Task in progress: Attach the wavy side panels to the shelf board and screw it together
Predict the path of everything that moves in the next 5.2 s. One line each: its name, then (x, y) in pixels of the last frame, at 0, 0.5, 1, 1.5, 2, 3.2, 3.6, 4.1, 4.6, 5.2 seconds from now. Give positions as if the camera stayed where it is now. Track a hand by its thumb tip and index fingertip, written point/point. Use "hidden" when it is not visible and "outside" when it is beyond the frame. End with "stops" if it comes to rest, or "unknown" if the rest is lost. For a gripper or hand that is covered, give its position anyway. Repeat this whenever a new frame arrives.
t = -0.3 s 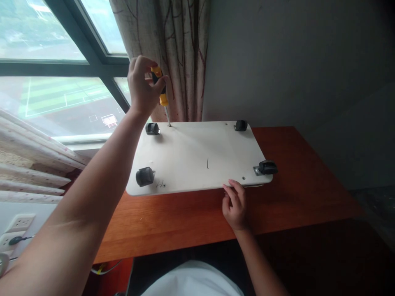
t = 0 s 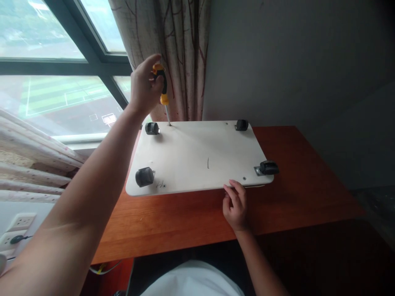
left hand: (164, 82)/(163, 61) (162, 76)/(159, 64) (163, 83)/(163, 65) (166, 84)/(147, 59) (167, 79)/(163, 64) (166, 86)/(164, 67) (168, 80)/(160, 76) (158, 80)/(149, 68) (170, 82)/(164, 72) (158, 74)/(157, 68)

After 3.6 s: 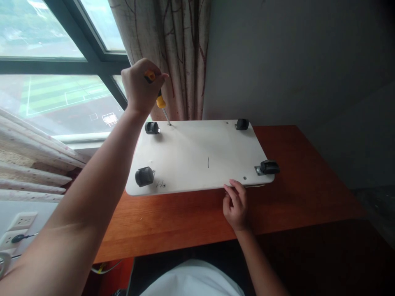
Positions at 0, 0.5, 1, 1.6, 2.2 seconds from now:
left hand: (168, 79)/(160, 75) (158, 79)/(149, 66) (170, 81)/(164, 70) (158, 73)/(156, 66) (168, 83)/(163, 70)

